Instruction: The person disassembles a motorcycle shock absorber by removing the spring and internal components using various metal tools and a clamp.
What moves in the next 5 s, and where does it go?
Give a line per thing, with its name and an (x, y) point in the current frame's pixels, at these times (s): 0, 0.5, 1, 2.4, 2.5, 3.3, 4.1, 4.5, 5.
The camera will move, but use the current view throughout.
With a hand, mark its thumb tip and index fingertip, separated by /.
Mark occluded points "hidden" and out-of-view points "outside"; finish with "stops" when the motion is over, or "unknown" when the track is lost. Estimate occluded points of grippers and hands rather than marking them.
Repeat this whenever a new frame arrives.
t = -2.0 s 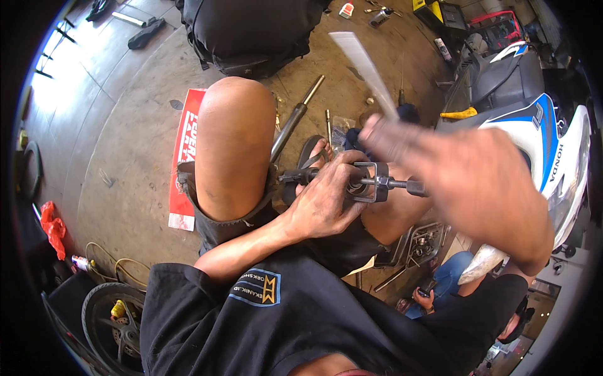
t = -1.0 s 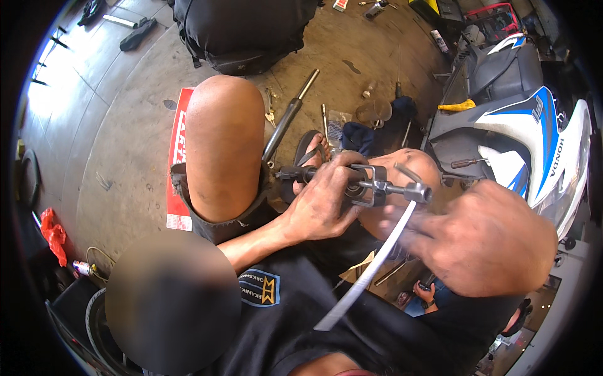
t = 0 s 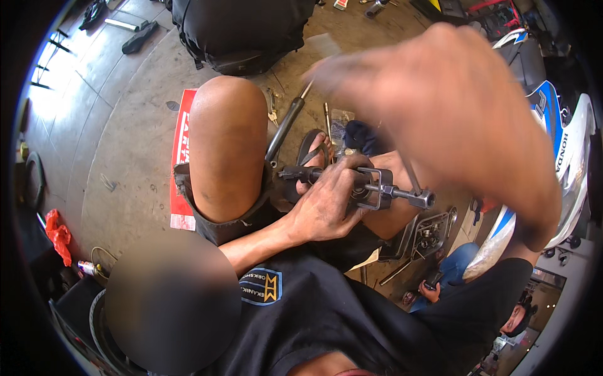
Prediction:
shock absorber tube with attached screw clamp: (363, 187) (352, 178) (355, 180) (365, 198) (368, 202) (347, 169) (335, 170) (337, 161) (339, 176)
long metal bar with bent end: (400, 155) (344, 243) (391, 187) (449, 149) (451, 160) (435, 159) (406, 193) (395, 213) (387, 226)
left hand: (365, 205)/(367, 175) (359, 194)/(352, 169) (356, 194)/(355, 169) (368, 214)/(372, 186) (369, 217)/(374, 189) (352, 185)/(352, 135) (348, 183)/(344, 145) (348, 184)/(338, 138) (355, 192)/(344, 144)
right hand: (376, 113)/(348, 81) (375, 283)/(335, 261) (445, 228)/(444, 211) (455, 207)/(440, 174) (454, 208)/(438, 180) (458, 165)/(449, 147) (446, 221)/(442, 204) (413, 268)/(404, 238) (390, 295)/(388, 283)

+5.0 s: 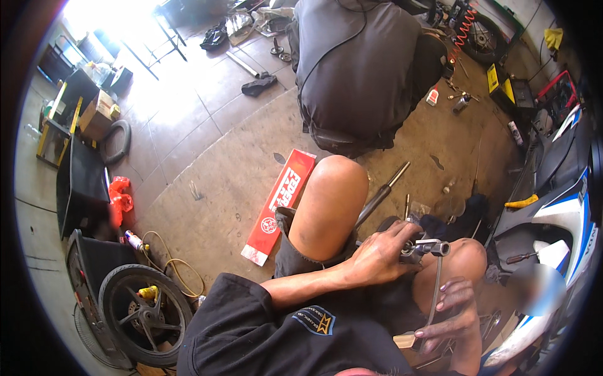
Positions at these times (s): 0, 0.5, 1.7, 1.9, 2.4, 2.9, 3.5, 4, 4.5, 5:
shock absorber tube with attached screw clamp: (411, 250) (415, 245) (400, 257) (402, 251) (362, 257) (377, 237) (377, 225) (394, 225) stops
long metal bar with bent end: (435, 293) (417, 286) (368, 270) (432, 260) (458, 271) (418, 292) hidden hidden hidden hidden
left hand: (419, 265)/(421, 226) (419, 261)/(421, 225) (390, 279)/(401, 247) (384, 272)/(394, 239) (374, 276)/(381, 241) (385, 257)/(373, 209) (385, 257)/(372, 216) (395, 262)/(387, 227) (397, 268)/(392, 237) (399, 264)/(393, 233)
right hand: (419, 352)/(422, 337) (388, 333)/(392, 320) (347, 311)/(372, 274) (374, 304)/(406, 261) (464, 277)/(469, 258) (412, 289)/(412, 289) (368, 302)/(367, 305) (374, 304)/(374, 306) (433, 253)/(434, 253) (419, 231)/(419, 231)

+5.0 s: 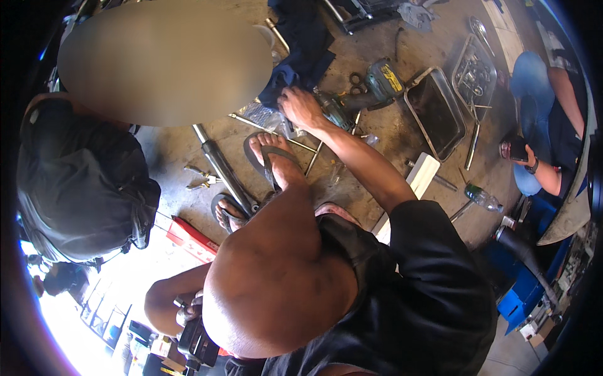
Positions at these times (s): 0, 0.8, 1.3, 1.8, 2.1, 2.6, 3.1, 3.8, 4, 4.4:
shock absorber tube with attached screw clamp: (196, 338) (227, 317) (247, 323) (247, 322) (242, 321) (243, 319) (259, 315) (257, 317) (254, 318) (261, 312)
left hand: (266, 280)/(224, 271) (256, 312)/(207, 324) (280, 319)/(221, 332) (278, 320)/(226, 329) (273, 319)/(219, 328) (272, 319)/(222, 326) (286, 320)/(244, 319) (284, 319)/(238, 322) (283, 320)/(237, 323) (290, 323)/(255, 319)
right hand: (280, 103)/(282, 100) (359, 256)/(351, 223) (265, 342)/(265, 307) (265, 322)/(257, 307) (250, 340)/(261, 306) (257, 344)/(258, 298) (257, 345)/(272, 314) (276, 325)/(248, 317) (270, 325)/(238, 319) (281, 330)/(246, 326)

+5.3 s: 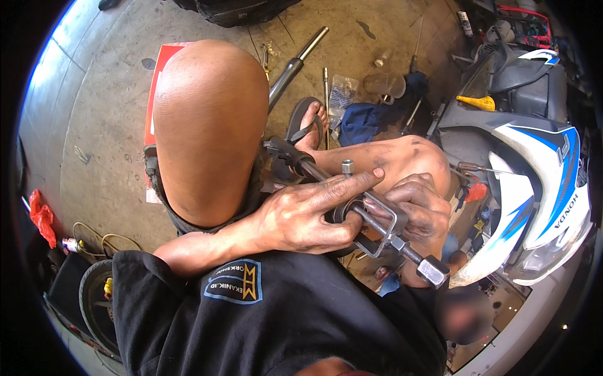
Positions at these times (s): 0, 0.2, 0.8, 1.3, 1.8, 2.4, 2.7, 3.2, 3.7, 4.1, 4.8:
shock absorber tube with attached screw clamp: (353, 209) (354, 206) (347, 207) (346, 213) (355, 204) (350, 185) (356, 191) (358, 220) (357, 221) (330, 190) (325, 203)
left hand: (352, 226)/(348, 215) (354, 224)/(347, 214) (347, 218)/(338, 215) (344, 227)/(332, 220) (356, 238)/(343, 210) (358, 217)/(350, 169) (360, 217)/(363, 175) (359, 242)/(362, 203) (348, 234)/(355, 186) (327, 220)/(317, 150) (332, 232)/(315, 165)
right hand: (387, 225)/(388, 207) (384, 224)/(389, 205) (377, 223)/(380, 206) (377, 223)/(376, 217) (356, 214)/(353, 212) (407, 236)/(429, 199) (428, 296)/(458, 214) (492, 297)/(433, 297) (415, 306)/(417, 282) (390, 196)/(377, 183) (337, 211)/(349, 201)

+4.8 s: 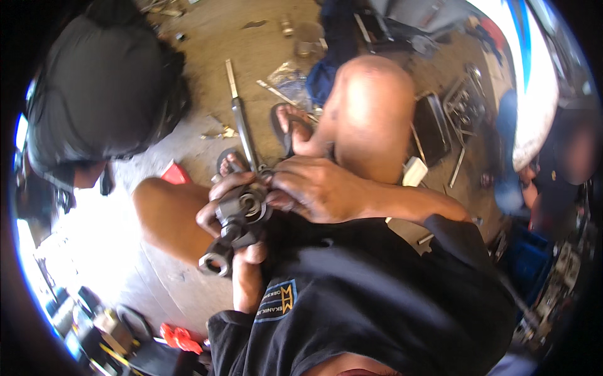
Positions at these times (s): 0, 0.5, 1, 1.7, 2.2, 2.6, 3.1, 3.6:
shock absorber tube with attached screw clamp: (245, 209) (215, 208) (226, 190) (214, 178) (208, 171) (207, 171) (192, 206) (182, 213)
long metal bar with bent end: hidden hidden hidden (361, 124) (297, 166) (267, 207) (367, 110) hidden
left hand: (265, 226)/(219, 191) (242, 215)/(195, 182) (257, 196)/(211, 171) (236, 170)/(198, 165) (230, 157)/(186, 163) (229, 155)/(186, 162) (204, 189)/(178, 186) (202, 192)/(176, 189)
right hand: (269, 203)/(275, 186) (396, 128)/(398, 128) (351, 141)/(352, 145) (478, 175)/(458, 140) (418, 248)/(409, 193) (377, 296)/(370, 280) (400, 125)/(391, 123) (357, 157)/(368, 145)

